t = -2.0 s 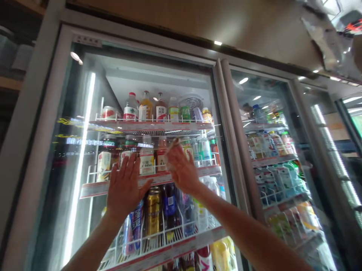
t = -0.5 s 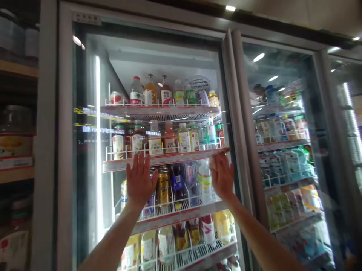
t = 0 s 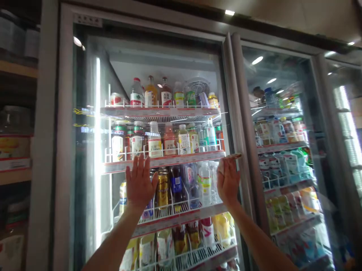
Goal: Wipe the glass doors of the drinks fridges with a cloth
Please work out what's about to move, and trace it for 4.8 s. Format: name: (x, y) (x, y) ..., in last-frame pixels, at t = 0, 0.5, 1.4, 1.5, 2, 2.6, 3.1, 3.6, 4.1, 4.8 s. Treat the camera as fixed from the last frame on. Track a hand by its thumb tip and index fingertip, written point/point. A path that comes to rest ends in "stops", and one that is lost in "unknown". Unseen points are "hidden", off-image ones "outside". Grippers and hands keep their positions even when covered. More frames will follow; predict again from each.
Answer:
small whitish-brown wiping cloth: (227, 162) (210, 163) (195, 171) (182, 181) (190, 172) (199, 153) (169, 182) (172, 193) (235, 189) (202, 171)
left hand: (156, 172)/(148, 157) (152, 181)/(147, 167) (151, 187)/(147, 173) (151, 187)/(147, 173) (151, 187)/(147, 173) (151, 187)/(148, 173) (142, 207)/(141, 192) (142, 212)/(141, 196) (146, 210)/(142, 196) (149, 221)/(144, 206)
right hand: (215, 172)/(220, 159) (204, 177)/(208, 163) (197, 187)/(194, 172) (188, 194)/(181, 181) (192, 185)/(187, 172) (196, 175)/(193, 160) (177, 197)/(166, 185) (181, 199)/(168, 190) (228, 202)/(231, 189) (203, 194)/(197, 182)

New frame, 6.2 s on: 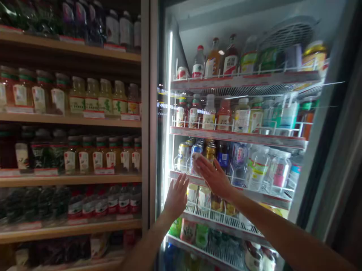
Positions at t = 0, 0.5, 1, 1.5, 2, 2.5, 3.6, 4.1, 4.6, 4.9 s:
small whitish-brown wiping cloth: (198, 161) (193, 151) (230, 139) (234, 152) (205, 157) (171, 146) (215, 149) (186, 116) (176, 109) (196, 114)
left hand: (183, 193)/(189, 179) (207, 172)/(200, 156) (228, 161)/(231, 151) (225, 167)/(232, 157) (206, 174)/(212, 164) (185, 161)/(185, 151) (206, 162)/(216, 156) (194, 135)/(194, 122) (191, 122)/(180, 108) (200, 127)/(198, 112)

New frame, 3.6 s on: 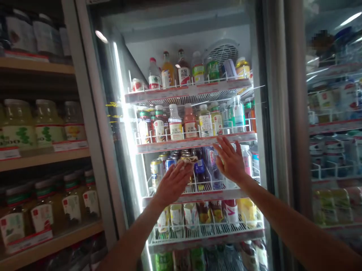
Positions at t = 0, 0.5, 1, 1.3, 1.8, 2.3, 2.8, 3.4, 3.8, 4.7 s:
small whitish-brown wiping cloth: (188, 161) (147, 133) (133, 128) (159, 129) (121, 124) (141, 118) (177, 121) (162, 149) (138, 149) (182, 120)
left hand: (182, 178)/(190, 169) (162, 152)/(158, 139) (155, 139)/(138, 126) (166, 142)/(160, 127) (149, 135)/(137, 123) (160, 131)/(148, 117) (180, 141)/(180, 125) (165, 165)/(164, 152) (157, 165)/(150, 152) (191, 142)/(187, 126)

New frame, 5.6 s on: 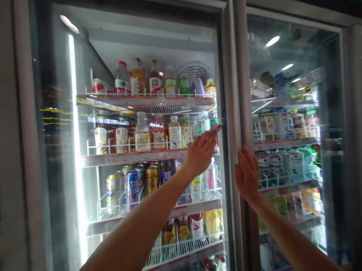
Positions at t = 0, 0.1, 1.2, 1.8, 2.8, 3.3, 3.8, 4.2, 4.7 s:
small whitish-brown wiping cloth: (214, 132) (226, 184) (146, 145) (138, 177) (52, 206) (138, 193) (125, 165) (114, 148) (54, 123)
left hand: (212, 162)/(218, 151) (221, 194)/(229, 187) (155, 171)/(157, 155) (137, 197)/(140, 183) (91, 215)/(70, 207) (134, 210)/(136, 196) (130, 186)/(130, 171) (119, 170)/(117, 152) (95, 140)/(83, 123)
right hand: (237, 165)/(239, 150) (237, 166)/(239, 150) (193, 168)/(190, 155) (193, 169)/(190, 156) (191, 171)/(192, 158) stops

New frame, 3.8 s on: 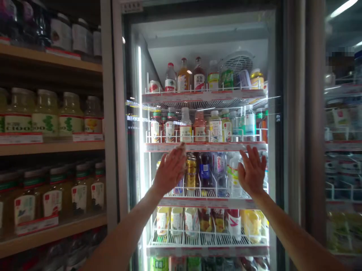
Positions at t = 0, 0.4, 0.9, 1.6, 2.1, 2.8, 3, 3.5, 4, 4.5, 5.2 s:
small whitish-brown wiping cloth: (181, 150) (172, 136) (138, 114) (192, 117) (190, 115) (194, 123) (262, 98) (262, 111) (222, 132) (216, 147) (230, 150)
left hand: (183, 169)/(187, 155) (175, 154)/(176, 139) (160, 128)/(152, 114) (194, 138)/(197, 122) (191, 136)/(184, 117) (173, 140)/(160, 121) (173, 140)/(159, 122) (173, 138)/(160, 121) (174, 147)/(162, 131) (185, 167)/(180, 151) (185, 167)/(179, 151)
right hand: (239, 163)/(240, 150) (239, 163)/(240, 149) (239, 163)/(240, 150) (240, 163)/(241, 150) (185, 132)/(182, 118) (202, 137)/(195, 124) (245, 114)/(249, 100) (248, 127)/(255, 113) (226, 147)/(225, 132) (225, 160)/(224, 145) (231, 166)/(230, 151)

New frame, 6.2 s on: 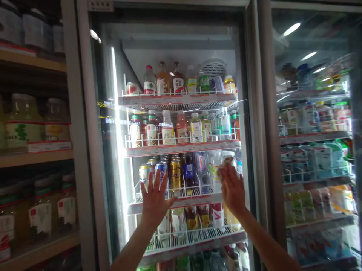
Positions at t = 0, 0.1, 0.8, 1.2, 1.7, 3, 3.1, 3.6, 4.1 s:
small whitish-brown wiping cloth: (225, 166) (246, 165) (222, 187) (207, 200) (222, 172) (224, 145) (196, 170) (177, 184) (180, 147)
left hand: (175, 192)/(166, 173) (175, 192)/(166, 173) (181, 205)/(172, 187) (178, 209)/(171, 190) (171, 209)/(161, 191) (168, 197)/(157, 180) (168, 197)/(157, 180) (166, 199)/(156, 181) (156, 211)/(149, 192)
right hand: (222, 182)/(220, 170) (229, 182)/(232, 169) (224, 205)/(221, 193) (217, 209)/(210, 197) (216, 194)/(213, 181) (219, 169)/(217, 156) (207, 180)/(198, 170) (190, 188)/(177, 180) (184, 170)/(176, 158)

